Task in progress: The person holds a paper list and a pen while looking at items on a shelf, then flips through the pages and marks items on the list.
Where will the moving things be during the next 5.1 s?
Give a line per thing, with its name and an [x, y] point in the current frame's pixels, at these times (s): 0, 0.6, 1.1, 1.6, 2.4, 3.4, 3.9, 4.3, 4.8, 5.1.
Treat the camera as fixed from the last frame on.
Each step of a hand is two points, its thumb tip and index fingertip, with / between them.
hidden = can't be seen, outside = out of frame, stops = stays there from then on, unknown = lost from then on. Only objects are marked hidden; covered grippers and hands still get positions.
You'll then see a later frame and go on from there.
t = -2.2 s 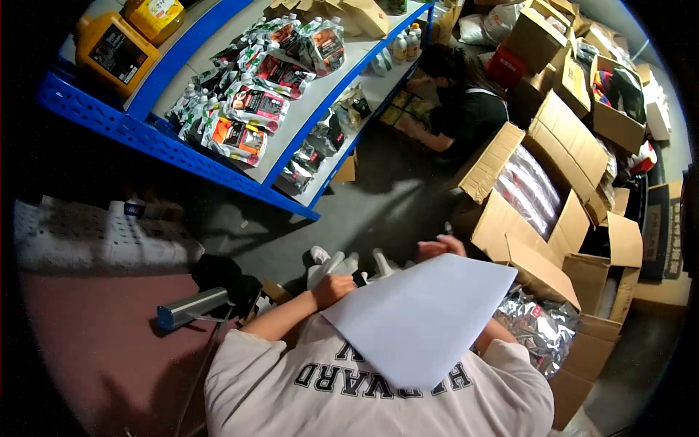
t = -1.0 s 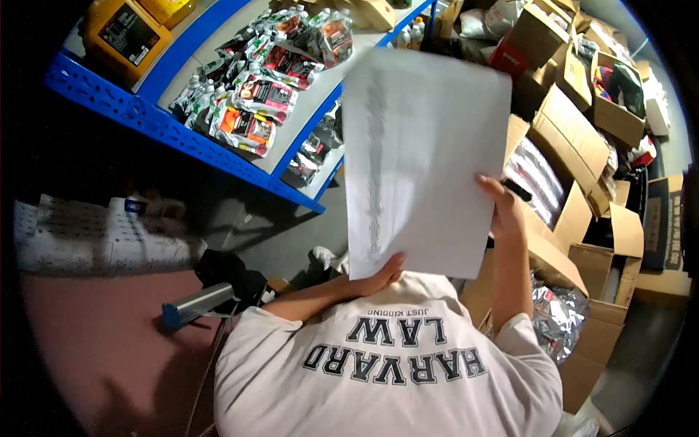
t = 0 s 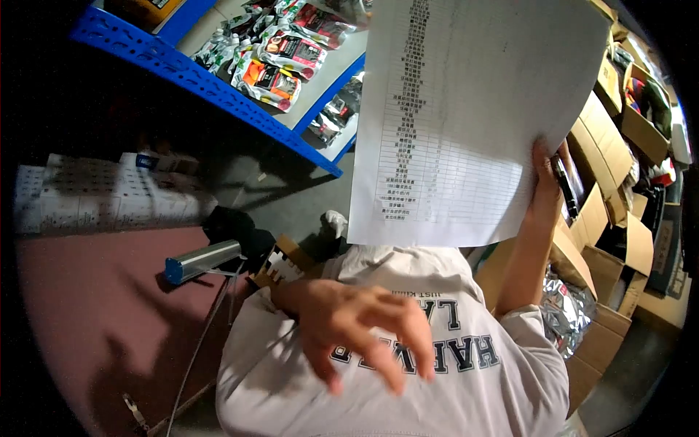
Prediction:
white printed paper list: [470, 120] [438, 127] [430, 98] [432, 110] [425, 116] [429, 133] [416, 129] [403, 115] [415, 87] [385, 129]
black pen: [565, 186] [551, 184] [545, 174] [551, 185] [543, 185] [549, 188] [545, 189] [539, 181] [548, 169] [466, 182]
left hand: [339, 399]/[398, 390] outside outside outside outside outside unknown
right hand: [545, 151]/[541, 129] [519, 143]/[516, 122] [513, 128]/[515, 105] [521, 147]/[517, 123] [513, 148]/[510, 123] [513, 146]/[513, 125] [506, 145]/[506, 122] [497, 136]/[497, 112] [518, 126]/[512, 112] [443, 158]/[438, 155]

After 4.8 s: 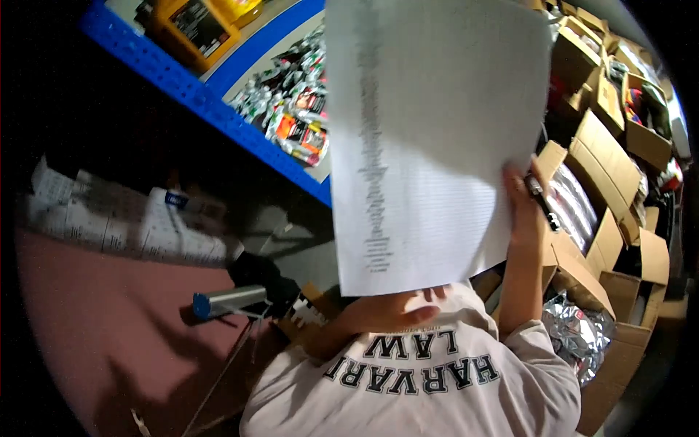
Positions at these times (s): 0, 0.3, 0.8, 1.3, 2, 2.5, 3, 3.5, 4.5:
white printed paper list: [431, 147] [409, 182] [406, 211] [402, 219] [399, 223] [400, 220] stops
black pen: [541, 201] [479, 223] [451, 234] [442, 241] stops
left hand: [434, 314]/[435, 304] [387, 262]/[403, 264] [408, 251]/[418, 260] [415, 251]/[419, 256] [399, 254]/[403, 255] [396, 251]/[399, 250] stops
right hand: [512, 169]/[509, 158] [458, 204]/[454, 202] [439, 224]/[438, 222] [434, 231]/[432, 233] [433, 235]/[430, 235] [433, 231]/[431, 232] stops

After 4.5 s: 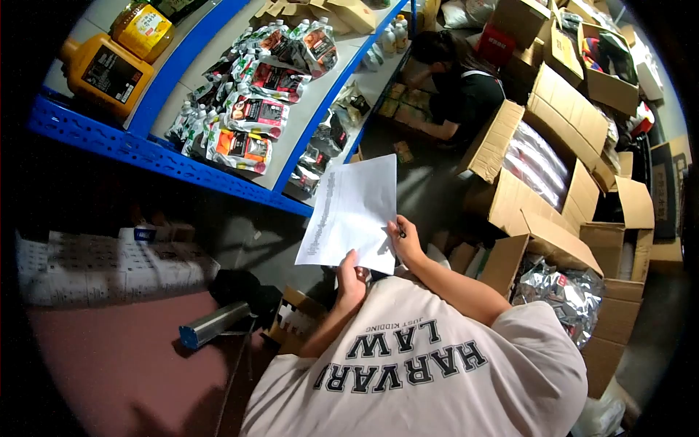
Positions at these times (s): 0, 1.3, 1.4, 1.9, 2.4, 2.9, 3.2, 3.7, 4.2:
left hand: [353, 252]/[357, 248] [353, 254]/[354, 250] [353, 254]/[354, 250] [352, 255]/[353, 252] [352, 255]/[355, 253] [381, 282]/[378, 276] [362, 268]/[366, 275] [347, 262]/[352, 267] [363, 274]/[365, 269]

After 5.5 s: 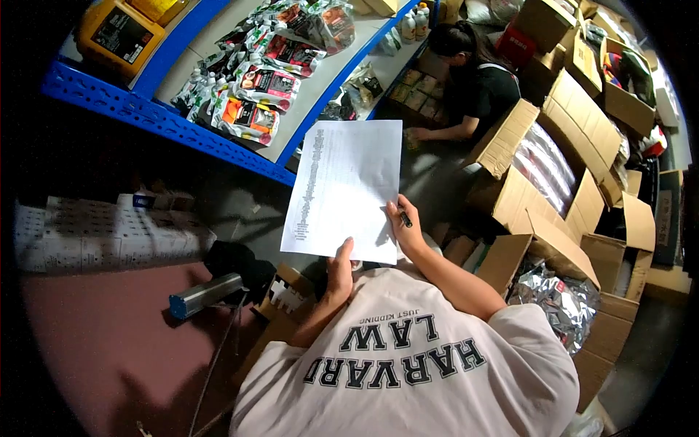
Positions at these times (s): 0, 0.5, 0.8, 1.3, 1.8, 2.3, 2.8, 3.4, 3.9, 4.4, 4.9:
white printed paper list: [345, 191] [338, 177] [330, 129] [277, 52] [221, 1] outside outside outside stops
black pen: [404, 216] [415, 207] [447, 166] [407, 33] outside outside outside outside outside outside outside
left hand: [348, 239]/[355, 240] [351, 240]/[356, 241] [297, 236]/[318, 233] [244, 150]/[273, 150] [192, 72]/[209, 72] [202, 53]/[173, 47] [213, 1]/outside outside outside outside unknown
right hand: [388, 202]/[384, 202] [394, 189]/[388, 191] [412, 138]/[407, 136] [359, 13]/[366, 10] outside outside outside outside outside outside outside

